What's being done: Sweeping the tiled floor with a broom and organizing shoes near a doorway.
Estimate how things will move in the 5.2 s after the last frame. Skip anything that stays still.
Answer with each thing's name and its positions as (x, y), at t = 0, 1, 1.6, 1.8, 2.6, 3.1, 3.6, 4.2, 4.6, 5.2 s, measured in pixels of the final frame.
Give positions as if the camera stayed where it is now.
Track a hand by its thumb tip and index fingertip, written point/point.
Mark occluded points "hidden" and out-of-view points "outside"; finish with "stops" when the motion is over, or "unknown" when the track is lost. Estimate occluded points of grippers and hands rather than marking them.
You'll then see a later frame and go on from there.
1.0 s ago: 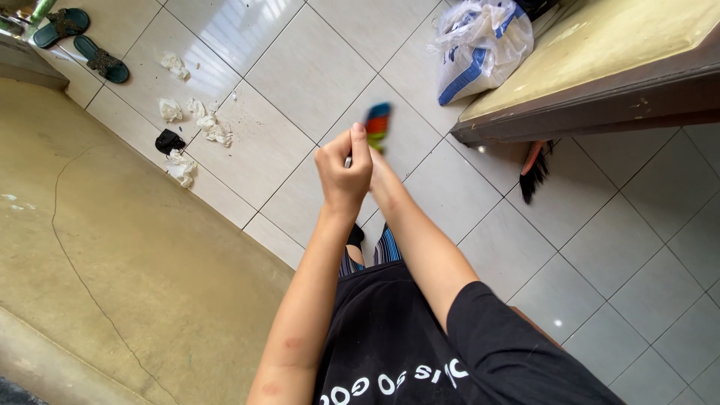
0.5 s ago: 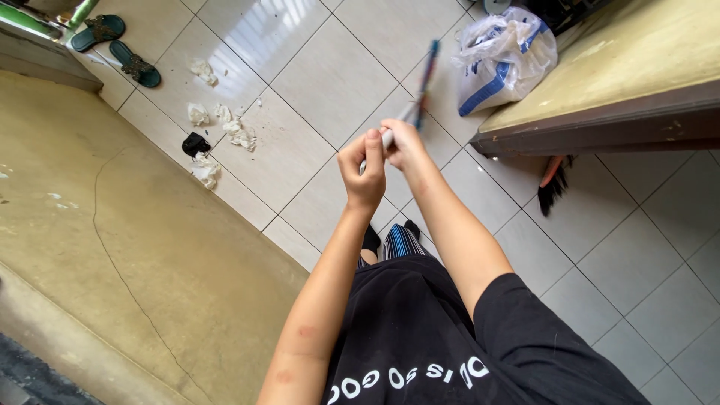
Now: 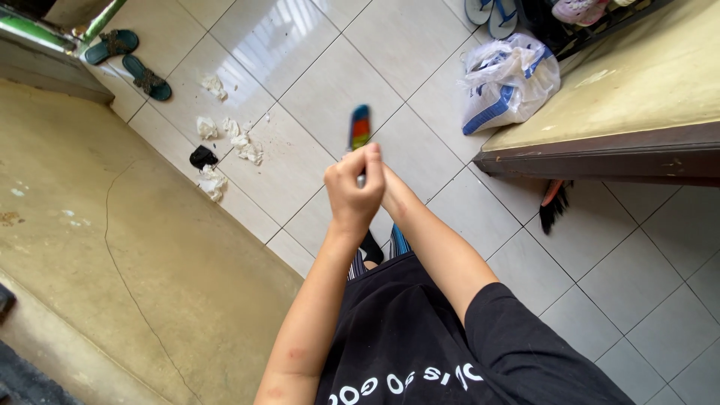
broom with gray handle and multicolored bristles: (360, 152) outside outside outside outside outside outside outside outside outside
black shoe rack with shoes: (596, 20) (596, 20) (596, 20) (596, 20) (596, 20) (549, 0) (551, 15) (553, 32) (571, 37) (571, 37)
left hand: (373, 145)/(376, 159) outside outside outside outside outside outside outside outside outside
right hand: (350, 150)/(351, 161) outside/(445, 2) outside outside (566, 10)/(554, 18) (559, 16)/(559, 17) (578, 17)/(580, 18) (586, 13)/(579, 18) outside outside

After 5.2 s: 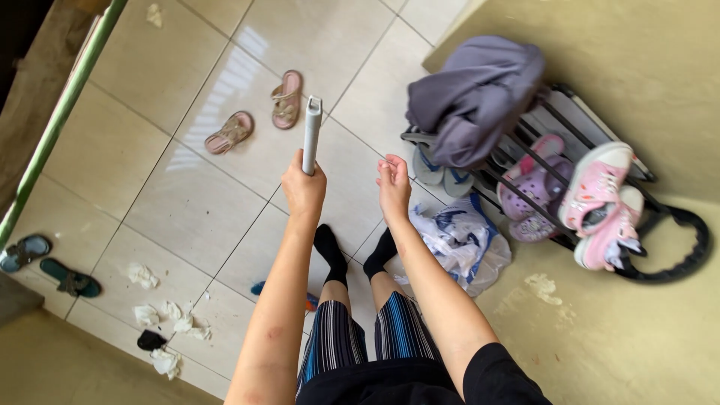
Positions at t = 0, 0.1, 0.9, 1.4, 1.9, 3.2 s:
broom with gray handle and multicolored bristles: (307, 171) (287, 178) (236, 175) (247, 156) (247, 153) (298, 175)
pink sandal with beige straps: (229, 132) (229, 132) (229, 132) (229, 132) (245, 141) (284, 155)
pink sandal with beige straps: (288, 99) (288, 99) (288, 99) (288, 99) (290, 98) (308, 144)
left hand: (311, 162)/(309, 165) (289, 168)/(288, 170) (241, 168)/(230, 166) (250, 150)/(229, 147) (249, 143)/(241, 142) (300, 172)/(299, 171)
right hand: (385, 163)/(386, 156) (359, 162)/(362, 156) (299, 142)/(304, 134) (300, 118)/(313, 107) (292, 113)/(296, 107) (309, 169)/(309, 166)

